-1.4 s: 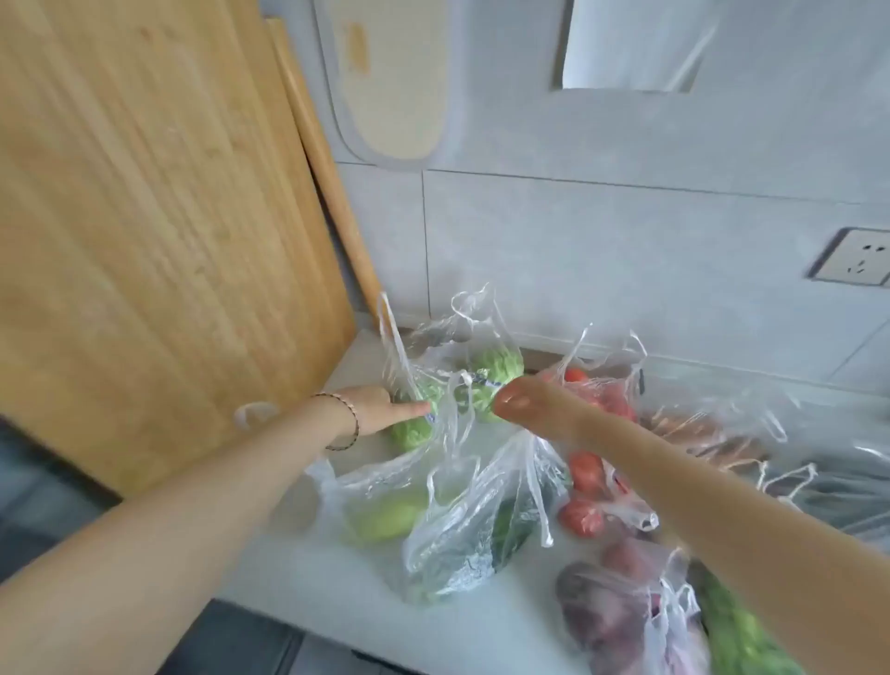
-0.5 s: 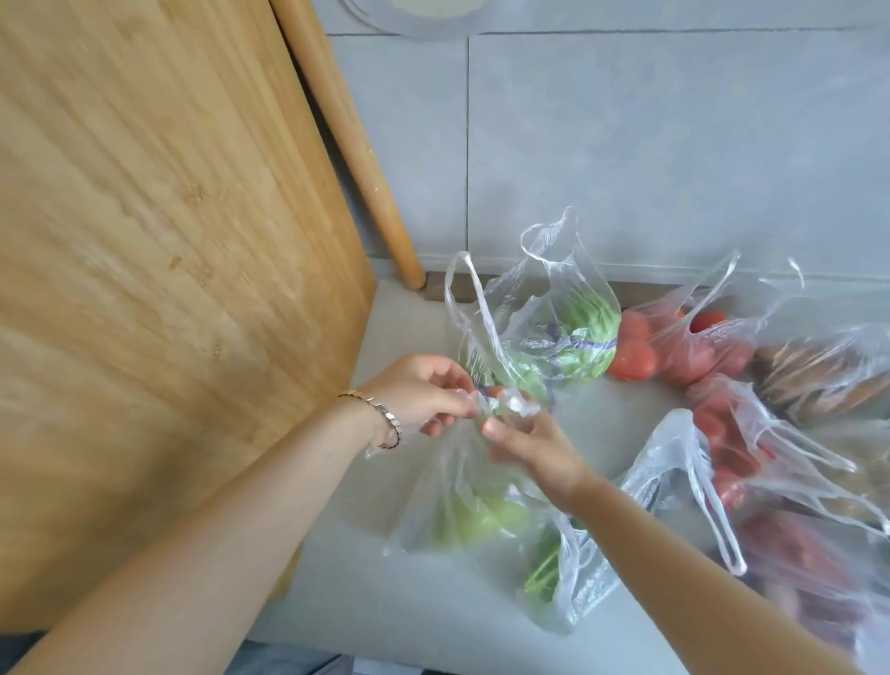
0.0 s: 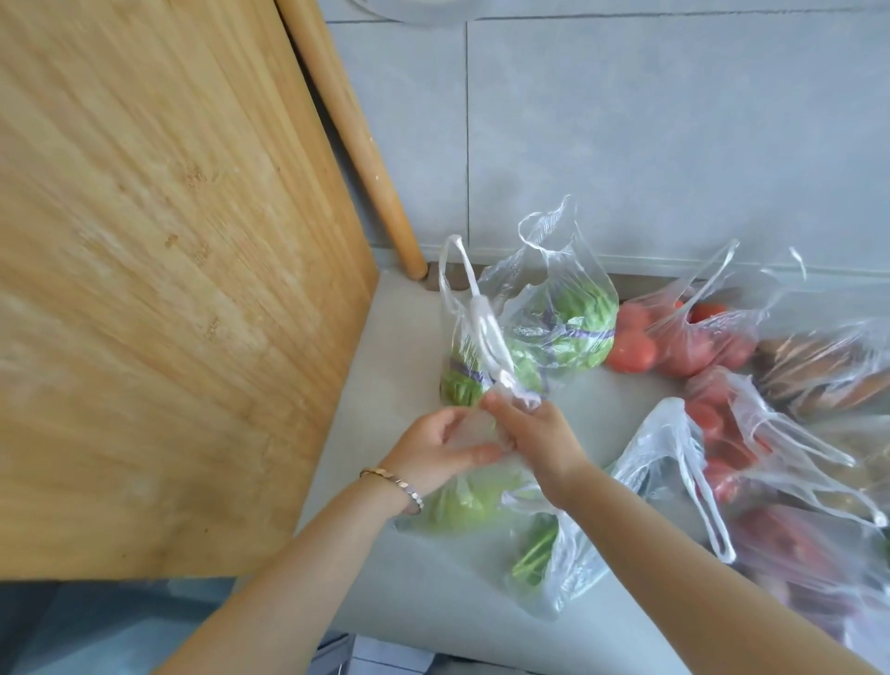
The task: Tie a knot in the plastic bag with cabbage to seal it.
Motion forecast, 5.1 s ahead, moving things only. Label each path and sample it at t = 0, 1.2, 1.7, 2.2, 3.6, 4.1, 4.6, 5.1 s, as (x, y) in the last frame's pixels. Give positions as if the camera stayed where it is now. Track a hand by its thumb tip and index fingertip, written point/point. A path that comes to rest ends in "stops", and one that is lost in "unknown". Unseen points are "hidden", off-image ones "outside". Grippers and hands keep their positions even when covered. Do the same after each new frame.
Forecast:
clear plastic bag of pale green vegetables: (469, 501) (495, 493) (501, 490) (494, 505) (493, 487) (486, 507) stops
left hand: (511, 459)/(494, 418) (498, 438)/(503, 454) (513, 441)/(518, 446) (499, 429)/(502, 443) (501, 419)/(505, 435) (445, 382)/(462, 402) (513, 401)/(502, 410) (500, 458)/(492, 474)
right hand: (483, 393)/(489, 418) (496, 469)/(491, 470) (501, 454)/(504, 457) (505, 495)/(494, 434) (526, 406)/(526, 392) (485, 464)/(494, 494) (480, 456)/(489, 491) (503, 445)/(499, 468)

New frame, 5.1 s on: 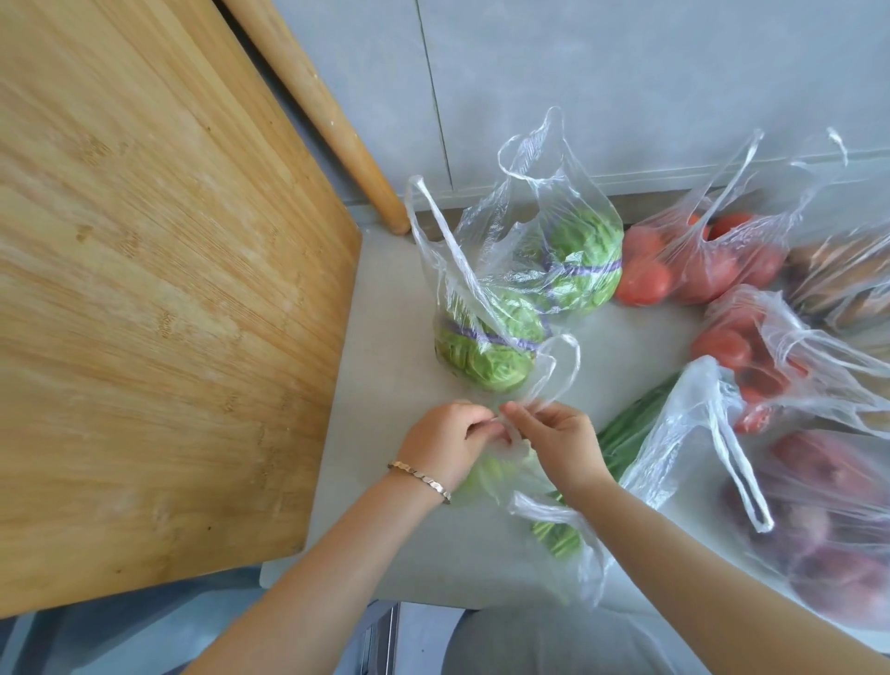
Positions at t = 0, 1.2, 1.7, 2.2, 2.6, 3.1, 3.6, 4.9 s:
clear plastic bag of pale green vegetables: (492, 473) (505, 487) (504, 483) (502, 492) (501, 471) (510, 463) (480, 439) (514, 489)
clear plastic bag of dark green cucumbers: (623, 459) (623, 459) (623, 459) (623, 459) (623, 459) (623, 459) (623, 459) (632, 490)
left hand: (502, 419)/(496, 435) (500, 428)/(492, 431) (497, 422)/(501, 429) (497, 437)/(497, 464) (479, 437)/(477, 454) (484, 438)/(484, 420) (478, 444)/(462, 379) (568, 435)/(563, 418)
right hand: (504, 405)/(502, 430) (502, 450)/(508, 434) (511, 461)/(505, 447) (506, 443)/(509, 447) (524, 459)/(532, 478) (547, 393)/(551, 402) (651, 385)/(653, 370) (649, 451)/(659, 396)

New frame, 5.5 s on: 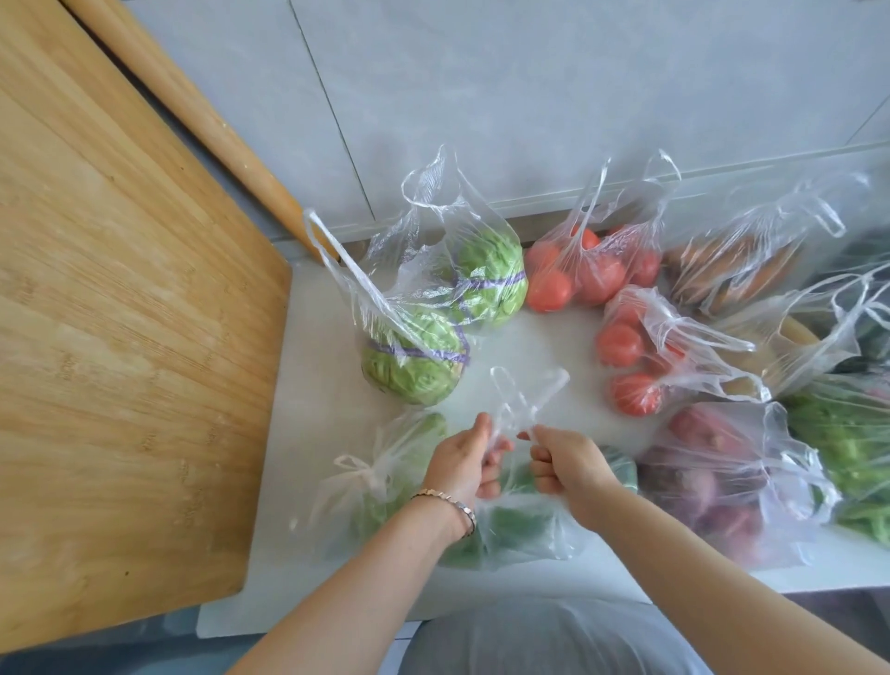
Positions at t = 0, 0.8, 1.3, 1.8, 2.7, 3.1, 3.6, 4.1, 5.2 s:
clear plastic bag of dark green cucumbers: (526, 508) (528, 511) (531, 509) (535, 522) (518, 507) (517, 490) (519, 501) (518, 520) (518, 510)
left hand: (487, 411)/(496, 454) (515, 420)/(538, 450) (513, 441)/(519, 460) (512, 431)/(512, 461) (466, 428)/(476, 443) (482, 417)/(474, 443) (530, 445)/(520, 467) (473, 396)/(485, 420) (521, 481)/(502, 503)
right hand: (533, 433)/(520, 442) (522, 435)/(508, 459) (511, 454)/(512, 460) (500, 498)/(518, 490) (561, 441)/(579, 456) (617, 436)/(630, 444) (531, 462)/(510, 439) (510, 473)/(527, 503) (516, 465)/(520, 501)

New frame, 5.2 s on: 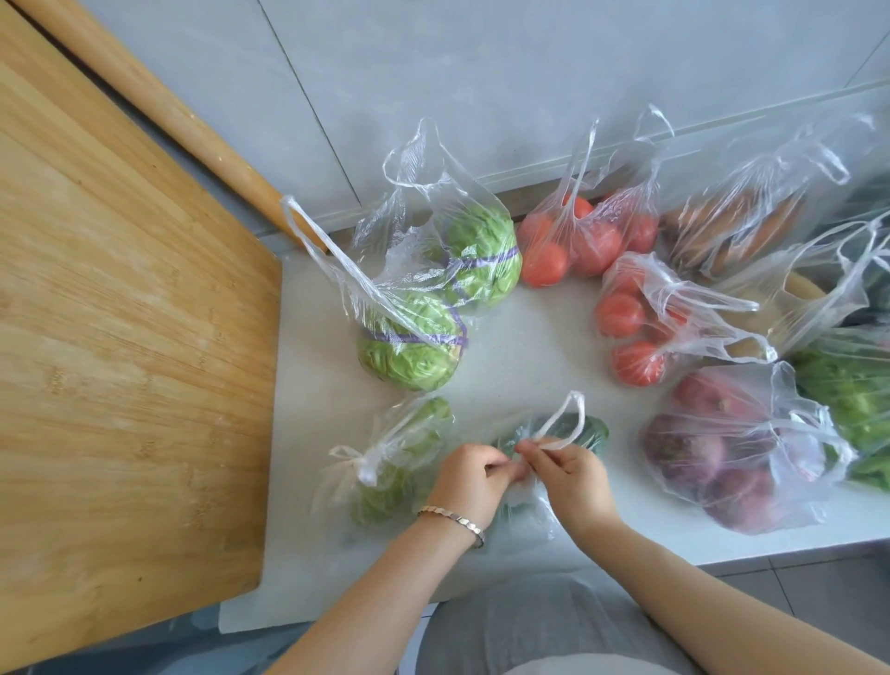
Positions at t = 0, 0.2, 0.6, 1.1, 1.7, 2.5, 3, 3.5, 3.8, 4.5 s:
clear plastic bag of dark green cucumbers: (526, 490) (527, 493) (526, 494) (527, 498) (529, 501) (532, 509) (520, 499) (518, 454) stops
clear plastic bag with two cabbages: (438, 294) (438, 294) (438, 294) (438, 294) (438, 294) (438, 294) (438, 294) (438, 294) (432, 293) (401, 277)
left hand: (527, 460)/(509, 483) (529, 464)/(504, 484) (507, 448)/(509, 460) (520, 460)/(516, 471) (518, 467)/(521, 477) (515, 471)/(522, 492) (486, 450)/(487, 464) (420, 356)/(417, 344) (379, 241)/(366, 237) (298, 242)/(299, 232)
right hand: (521, 444)/(527, 480) (515, 441)/(521, 463) (510, 465)/(500, 442) (526, 474)/(517, 469) (523, 484)/(532, 474) (519, 475)/(514, 481) (521, 487)/(529, 494) (474, 434)/(476, 434) (458, 222)/(452, 219) (403, 161)/(434, 178)

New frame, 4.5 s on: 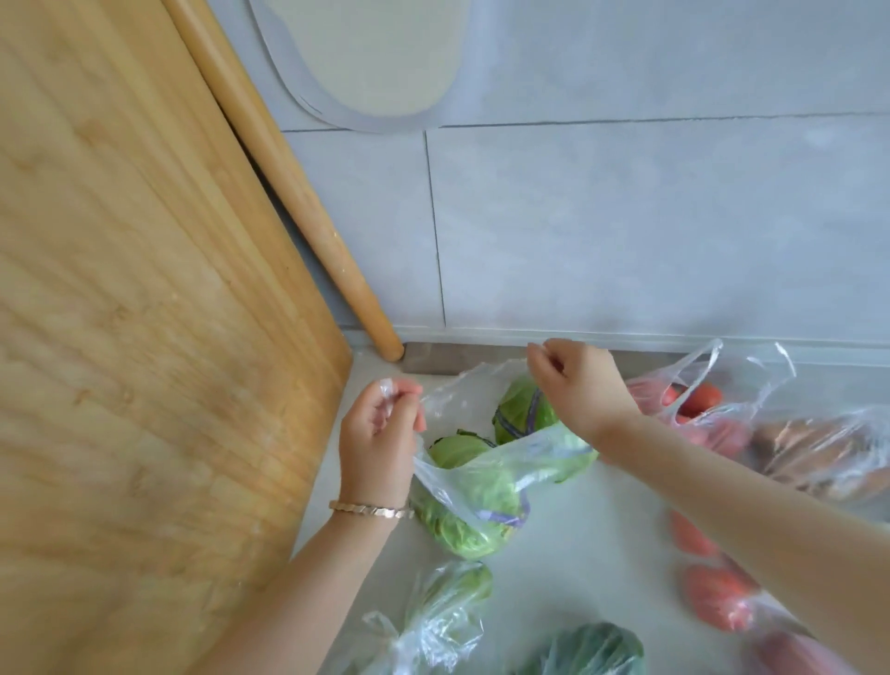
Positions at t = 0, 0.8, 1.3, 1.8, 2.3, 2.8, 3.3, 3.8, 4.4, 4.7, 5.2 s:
clear plastic bag with two cabbages: (501, 457) (582, 550) (561, 530) (552, 504) (551, 503) (541, 513) (553, 528) (554, 514) (556, 516) (549, 515) (547, 519)
left hand: (410, 395)/(423, 399) (539, 479)/(566, 435) (592, 522)/(604, 479) (515, 519)/(494, 524) (529, 407)/(540, 401) (533, 417)/(551, 416) (598, 428)/(594, 415) (562, 460)/(545, 440) (590, 459)/(586, 455) (588, 460)/(577, 463) (583, 459)/(569, 469)
right hand: (531, 344)/(563, 376) (655, 501)/(643, 507) (573, 524)/(603, 533) (618, 461)/(630, 458) (570, 402)/(555, 391) (581, 430)/(565, 417) (565, 464)/(576, 488) (568, 458)/(572, 472) (588, 449)/(587, 447) (585, 448)/(589, 450) (589, 465)/(568, 441)

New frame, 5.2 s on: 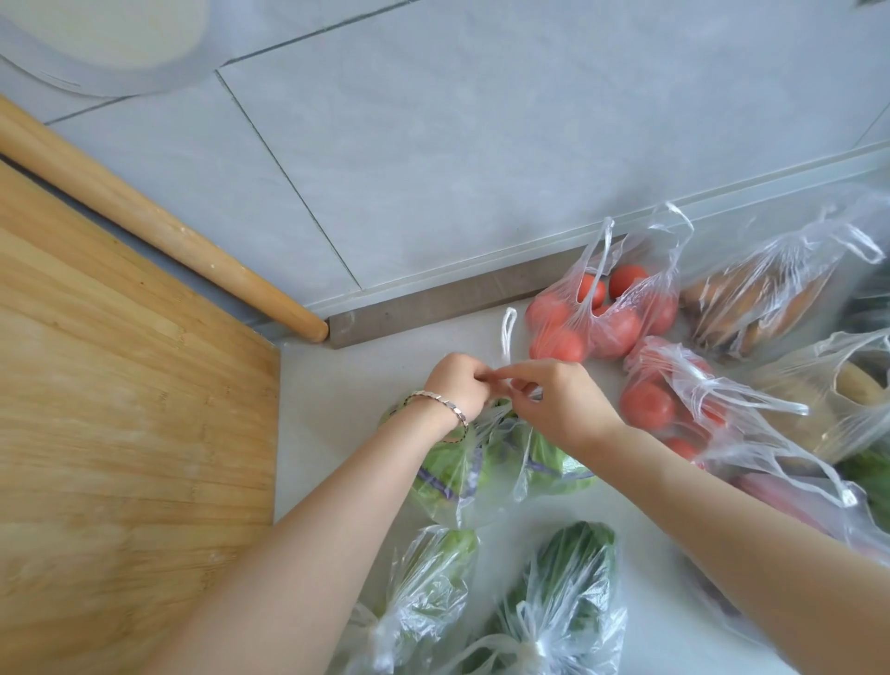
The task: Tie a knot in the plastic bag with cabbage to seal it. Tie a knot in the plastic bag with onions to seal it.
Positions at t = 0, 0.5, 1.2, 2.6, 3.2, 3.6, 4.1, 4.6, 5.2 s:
left hand: (510, 382)/(501, 396) (507, 385)/(503, 395) (492, 382)/(495, 384) (475, 381)/(472, 390) (514, 400)/(495, 418) (507, 393)/(495, 409) (509, 357)/(508, 371) (458, 364)/(472, 387) (596, 427)/(609, 428)
right hand: (516, 386)/(490, 370) (510, 391)/(500, 380) (501, 401)/(518, 389) (525, 412)/(516, 409) (523, 402)/(520, 402) (530, 415)/(535, 423) (531, 414)/(518, 408) (531, 421)/(524, 423) (675, 449)/(660, 440)

